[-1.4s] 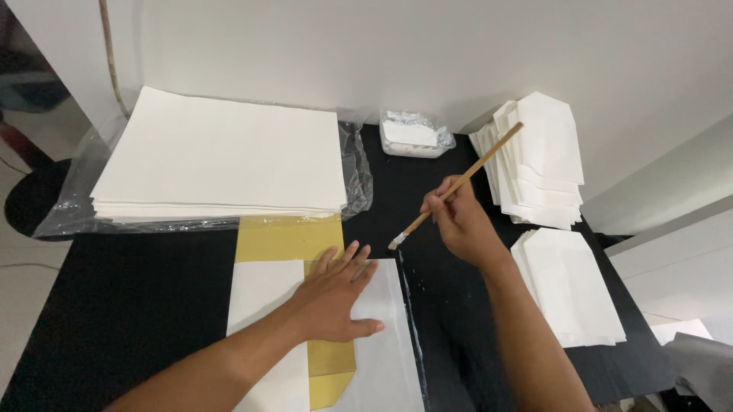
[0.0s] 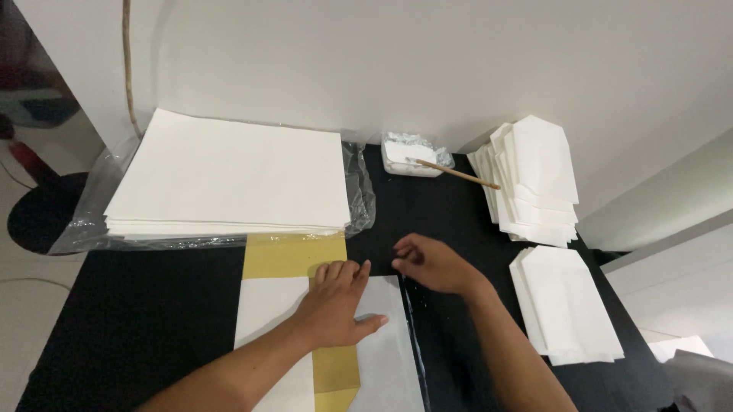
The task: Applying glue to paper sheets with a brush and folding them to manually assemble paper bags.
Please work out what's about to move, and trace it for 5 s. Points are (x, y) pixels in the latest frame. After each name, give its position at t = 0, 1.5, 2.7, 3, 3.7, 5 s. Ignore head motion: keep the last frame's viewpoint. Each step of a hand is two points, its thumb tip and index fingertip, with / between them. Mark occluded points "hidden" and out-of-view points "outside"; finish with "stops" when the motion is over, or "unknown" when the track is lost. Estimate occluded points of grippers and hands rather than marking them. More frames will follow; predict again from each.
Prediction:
white paper sheet (paper bag): (329, 349) (327, 362) (327, 377) (336, 372) (333, 370) (295, 377)
left hand: (387, 318)/(369, 264) (358, 278)/(342, 232) (293, 353)/(289, 301) (283, 387)/(274, 310) outside/(297, 299) outside/(312, 318)
right hand: (395, 263)/(395, 252) (360, 280)/(385, 252) (443, 340)/(399, 327) (443, 332)/(399, 325) (438, 332)/(398, 318) (361, 328)/(348, 303)

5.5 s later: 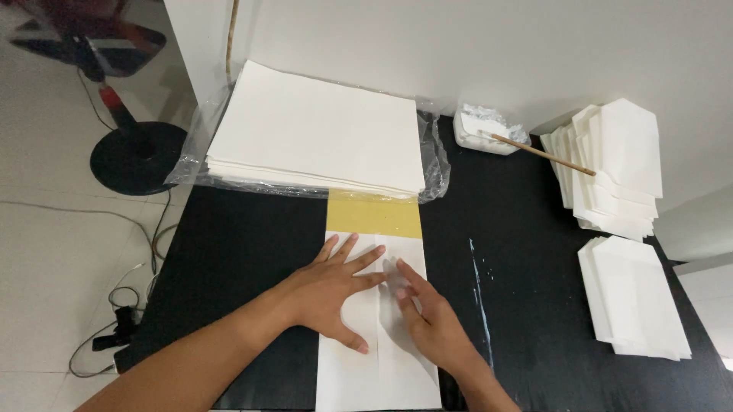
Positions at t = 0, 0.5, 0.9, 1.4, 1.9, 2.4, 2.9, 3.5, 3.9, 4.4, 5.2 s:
white paper sheet (paper bag): (377, 320) (378, 317) (378, 317) (392, 329) (386, 327) (386, 327) (385, 324) (382, 323) (385, 329) (384, 325) (390, 335)
left hand: (366, 354)/(388, 275) (368, 348)/(372, 270) (379, 411)/(391, 362) outside outside/(374, 392) (392, 398)/(384, 327) (396, 316)/(407, 237) (396, 353)/(390, 264) (394, 403)/(388, 319) outside/(395, 404) outside/(383, 381)
right hand: (401, 295)/(400, 262) (386, 277)/(379, 248) (384, 315)/(380, 275) (385, 401)/(389, 347) outside (397, 327)/(406, 277) (387, 302)/(399, 261) (384, 258)/(395, 210) (382, 295)/(393, 235) (384, 259)/(404, 210) (387, 353)/(401, 286)

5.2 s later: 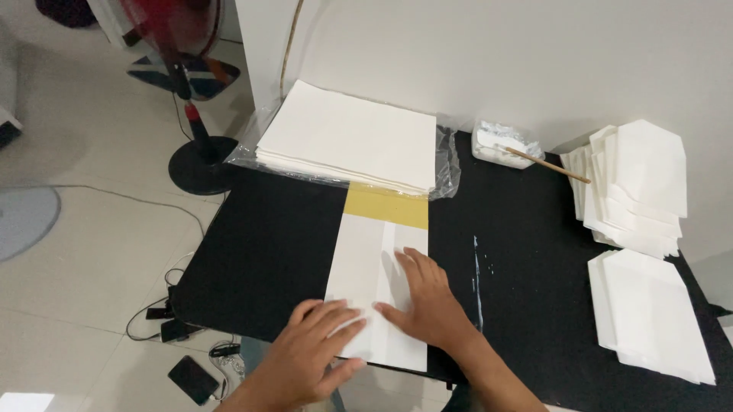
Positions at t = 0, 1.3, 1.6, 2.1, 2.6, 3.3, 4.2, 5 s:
left hand: (361, 361)/(368, 322) (359, 345)/(363, 312) (355, 349)/(360, 321) (353, 343)/(359, 321) (350, 306)/(364, 286) (360, 291)/(373, 272) (368, 280)/(373, 247) (366, 298)/(378, 270)
right hand: (377, 308)/(395, 254) (387, 346)/(380, 323) (381, 355)/(376, 333) (406, 350)/(402, 306) (396, 321)/(402, 289) (392, 289)/(395, 274) (402, 303)/(411, 275) (399, 300)/(399, 273)

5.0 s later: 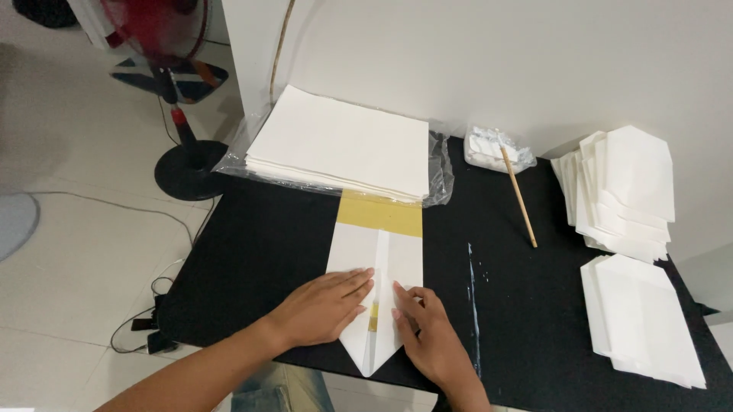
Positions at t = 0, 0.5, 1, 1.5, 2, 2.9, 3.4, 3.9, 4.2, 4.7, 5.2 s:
left hand: (362, 312)/(374, 282) (365, 328)/(376, 285) (366, 341)/(378, 276) (360, 364)/(374, 269) (361, 374)/(375, 268) (357, 359)/(369, 274) (362, 377)/(375, 269) (361, 376)/(376, 267) (349, 348)/(360, 279) (358, 361)/(370, 277) (363, 371)/(372, 270)
right hand: (396, 313)/(395, 285) (389, 314)/(387, 283) (372, 317)/(379, 279) (367, 364)/(379, 272) (365, 375)/(381, 274) (376, 354)/(390, 282) (365, 374)/(381, 275) (365, 374)/(382, 272) (394, 347)/(398, 295) (371, 365)/(391, 288) (364, 368)/(386, 280)

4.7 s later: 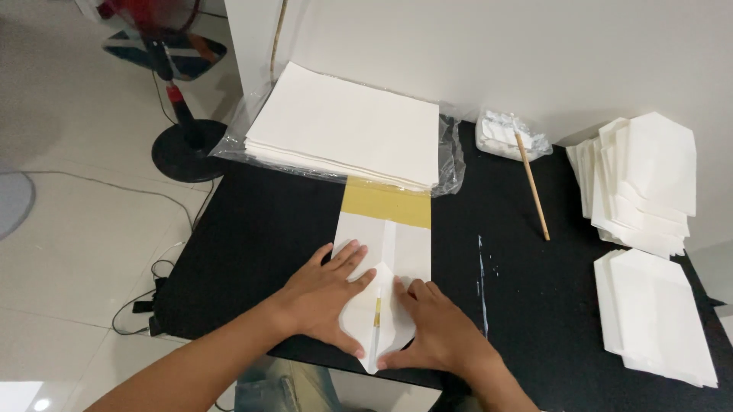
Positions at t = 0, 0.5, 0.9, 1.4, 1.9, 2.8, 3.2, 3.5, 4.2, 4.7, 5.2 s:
left hand: (362, 359)/(375, 270) (367, 369)/(377, 263) (358, 340)/(362, 283) (374, 377)/(371, 265) (374, 305)/(368, 271) (366, 300)/(374, 295) (362, 326)/(374, 307) (365, 373)/(377, 307) (369, 380)/(381, 314) (367, 381)/(375, 316) (361, 390)/(365, 326)
right hand: (376, 364)/(397, 282) (369, 367)/(391, 274) (402, 347)/(410, 294) (373, 372)/(396, 274) (393, 297)/(401, 280) (394, 306)/(387, 302) (392, 319)/(387, 308) (392, 341)/(384, 312) (370, 381)/(377, 342) (368, 384)/(368, 364) (375, 380)/(390, 350)

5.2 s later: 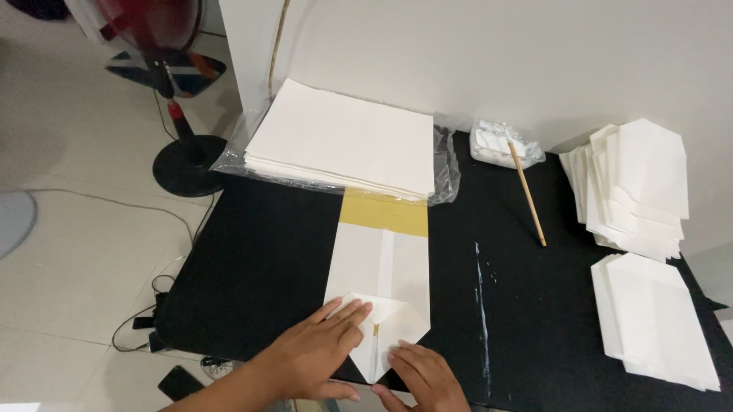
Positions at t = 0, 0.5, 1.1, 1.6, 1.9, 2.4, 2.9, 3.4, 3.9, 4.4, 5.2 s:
left hand: (359, 400)/(362, 335) (362, 389)/(363, 350) (358, 352)/(360, 348) (356, 350)/(364, 350) (352, 370)/(362, 354) (364, 342)/(364, 346) (370, 336)/(367, 323) (366, 342)/(371, 312) (375, 321)/(372, 269) (373, 322)/(373, 317) (358, 313)/(385, 305)
right hand: (373, 390)/(388, 359) (374, 385)/(376, 364) (384, 356)/(382, 349) (393, 359)/(386, 350) (393, 367)/(383, 355) (392, 354)/(386, 341) (388, 339)/(391, 329) (386, 335)/(393, 324) (381, 324)/(401, 301) (384, 330)/(381, 313) (384, 366)/(385, 332)

